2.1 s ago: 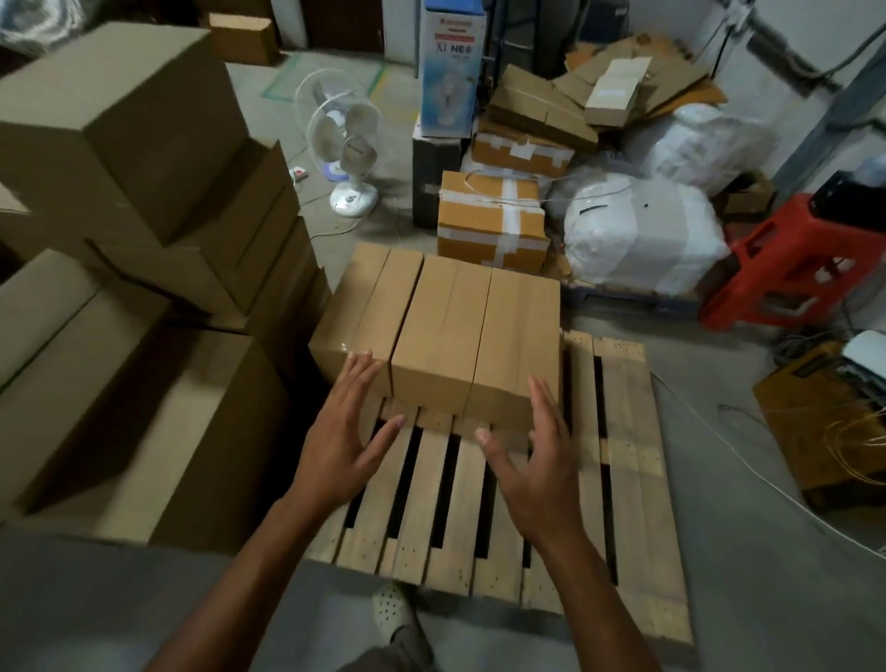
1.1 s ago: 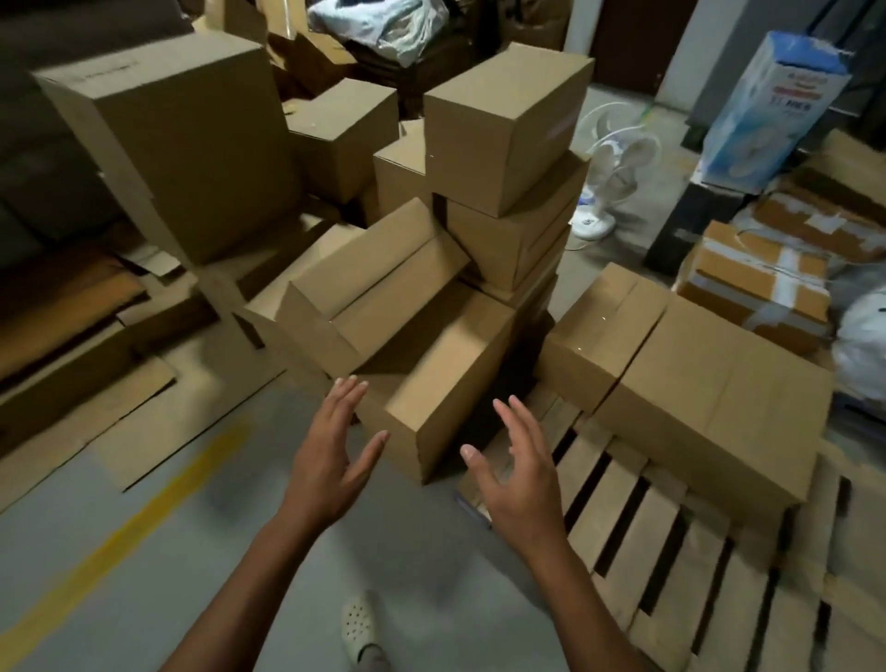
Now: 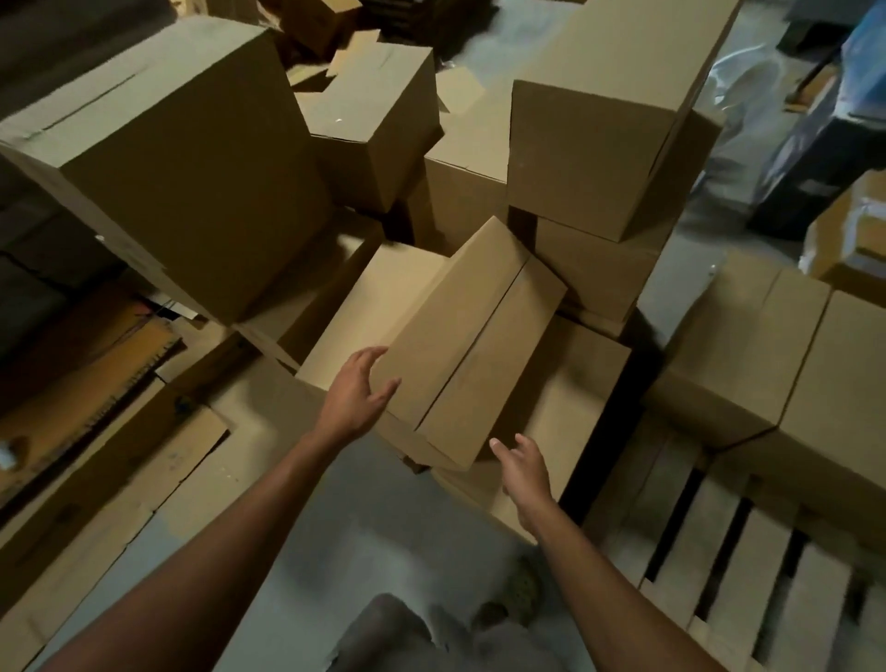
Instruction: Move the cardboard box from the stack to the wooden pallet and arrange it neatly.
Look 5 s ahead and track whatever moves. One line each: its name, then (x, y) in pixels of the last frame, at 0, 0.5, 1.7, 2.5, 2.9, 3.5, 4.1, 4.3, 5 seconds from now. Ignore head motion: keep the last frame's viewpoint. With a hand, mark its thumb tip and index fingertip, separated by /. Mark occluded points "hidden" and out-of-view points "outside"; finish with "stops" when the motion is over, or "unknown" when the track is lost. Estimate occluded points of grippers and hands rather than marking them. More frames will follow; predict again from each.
brown cardboard box with center seam: (464, 342) (464, 342) (389, 365) outside outside outside outside outside outside
left hand: (400, 375)/(384, 345) (384, 358)/(380, 357) (253, 203)/(291, 216) outside outside outside unknown
right hand: (491, 439)/(518, 432) (458, 419)/(477, 444) (375, 312)/(456, 323) outside outside unknown

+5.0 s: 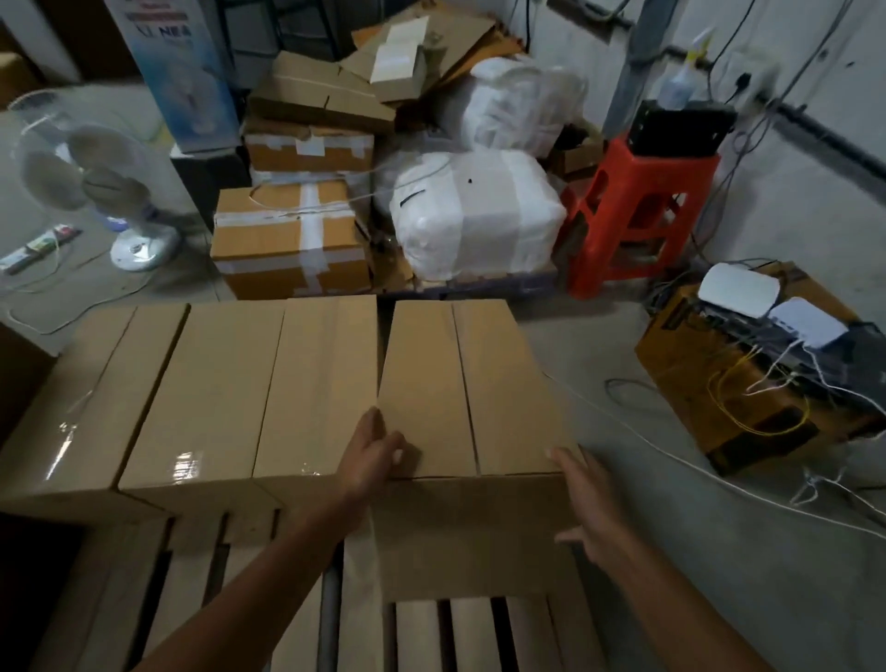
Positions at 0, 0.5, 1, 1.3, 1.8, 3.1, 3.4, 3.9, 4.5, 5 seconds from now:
brown cardboard box with center seam: (468, 436) (449, 414) (434, 407) (436, 399) (435, 388) stops
left hand: (406, 437)/(397, 416) (425, 456)/(405, 430) (387, 506)/(379, 429) (390, 499)/(376, 431) (389, 484)/(377, 432) (398, 477)/(376, 428) (399, 475)/(376, 428) (393, 479)/(377, 427) (384, 410)/(369, 358) (304, 410)/(240, 334)
right hand: (548, 449)/(565, 443) (504, 461)/(512, 445) (462, 511)/(469, 441) (460, 491)/(465, 426) (458, 479)/(461, 417) (440, 468)/(455, 416) (439, 470)/(456, 415) (447, 474)/(456, 418) (452, 426)/(471, 363) (432, 515)/(480, 372)

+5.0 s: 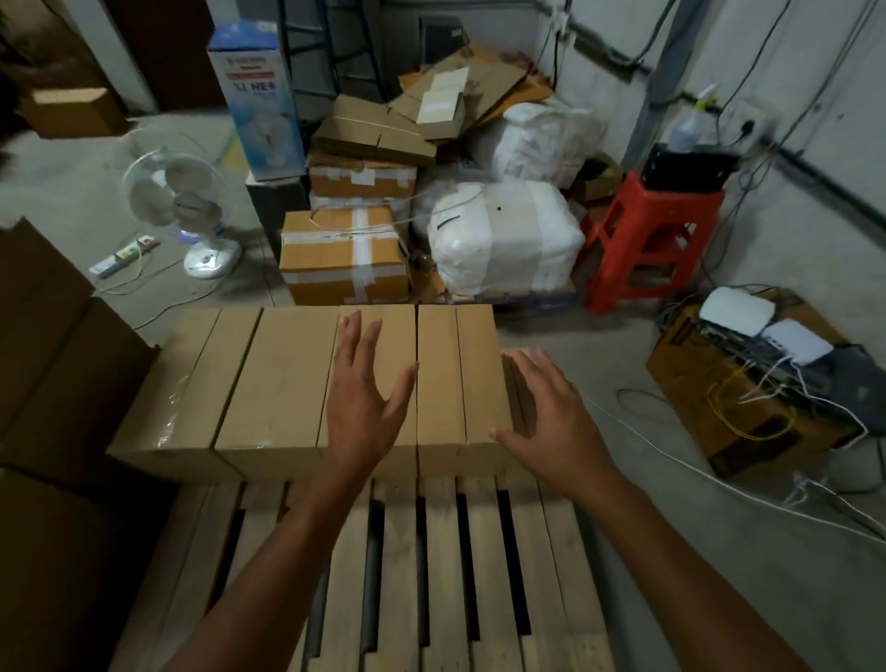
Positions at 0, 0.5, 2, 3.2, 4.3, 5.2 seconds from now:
brown stapled cardboard box: (62, 568) (62, 568) (62, 568) (62, 568) outside outside
left hand: (413, 364)/(377, 318) outside/(276, 548) unknown
right hand: (486, 427)/(517, 346) outside/(610, 584) unknown

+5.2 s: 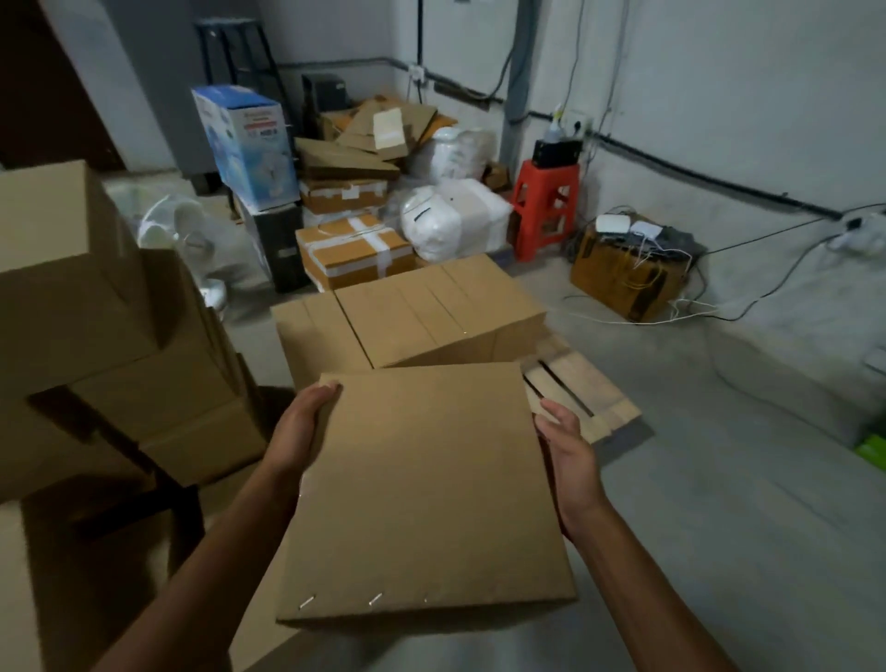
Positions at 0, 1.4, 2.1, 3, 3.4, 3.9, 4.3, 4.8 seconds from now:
brown stapled cardboard box: (426, 492) (630, 316) (694, 264) (644, 239) (610, 236) (566, 270) (538, 286) (533, 289)
left hand: (335, 380)/(353, 395) (604, 210)/(597, 218) (720, 156)/(726, 175) (638, 185)/(639, 196) (627, 190)/(615, 198) (566, 253)/(568, 257) (557, 289)/(554, 289) (562, 319)/(540, 297)
right hand: (533, 421)/(533, 403) (767, 259)/(754, 264) (797, 203)/(786, 208) (695, 166)/(679, 179) (648, 203)/(642, 223) (602, 256)/(599, 261) (577, 287)/(574, 288) (564, 283)/(570, 287)

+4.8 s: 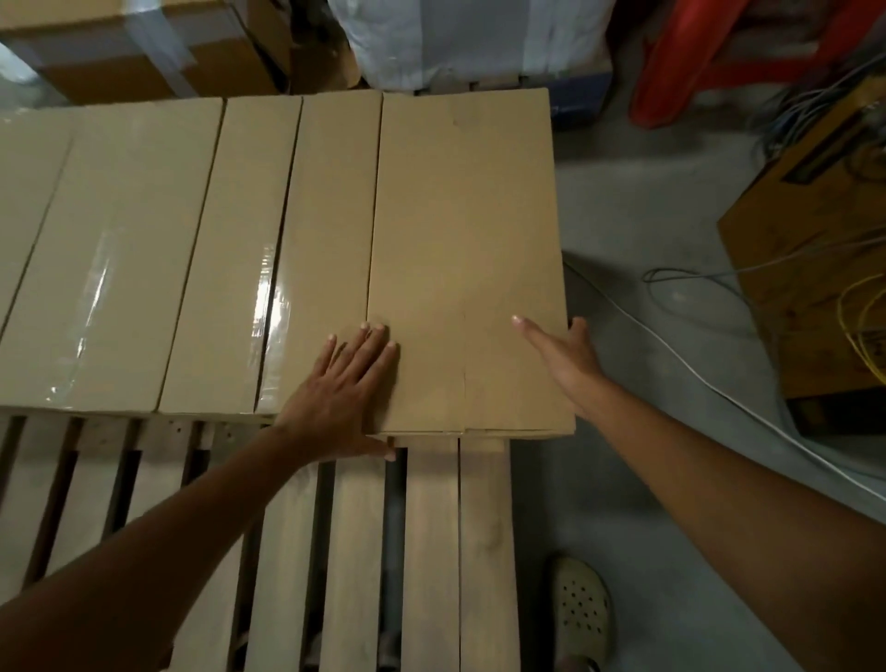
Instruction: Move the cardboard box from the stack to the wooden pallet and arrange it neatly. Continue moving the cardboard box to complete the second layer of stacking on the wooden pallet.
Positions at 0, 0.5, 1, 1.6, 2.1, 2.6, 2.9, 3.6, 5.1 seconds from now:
left hand: (397, 456)/(389, 338) (388, 442)/(380, 342) (384, 439)/(375, 343) (377, 437)/(372, 341) (382, 433)/(372, 338) (362, 413)/(352, 316) (234, 477)/(108, 281) unknown
right hand: (514, 317)/(570, 317) (507, 320)/(562, 314) (502, 316)/(558, 313) (501, 315)/(553, 309) (497, 318)/(559, 305) (492, 321)/(562, 283) (403, 383)/(586, 245) unknown

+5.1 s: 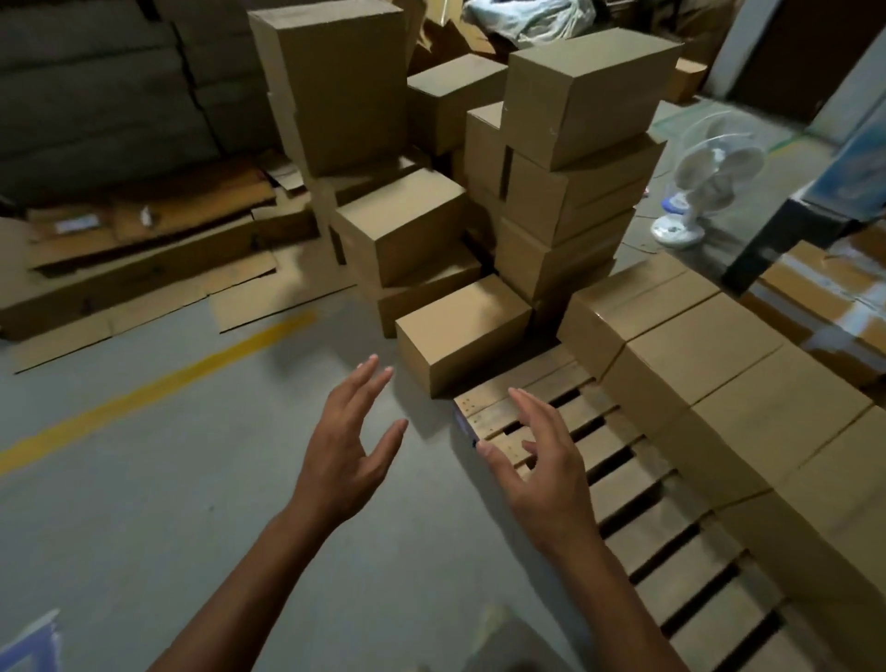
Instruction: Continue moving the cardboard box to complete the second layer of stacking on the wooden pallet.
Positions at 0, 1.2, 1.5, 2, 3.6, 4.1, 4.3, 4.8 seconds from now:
brown stapled cardboard box: (464, 330) (464, 330) (464, 330) (464, 330) (436, 243) (427, 230) (435, 227) (476, 222)
left hand: (407, 421)/(390, 366) (403, 204)/(404, 219) (400, 223)/(403, 244) (410, 289)/(405, 301) (416, 137)/(428, 135) unknown
right hand: (487, 445)/(511, 386) (466, 258)/(473, 272) (462, 278)/(459, 293) (441, 339)/(444, 355) (492, 163)/(495, 191) (459, 85)/(476, 119) (460, 78)/(473, 103) (493, 105)/(484, 126)

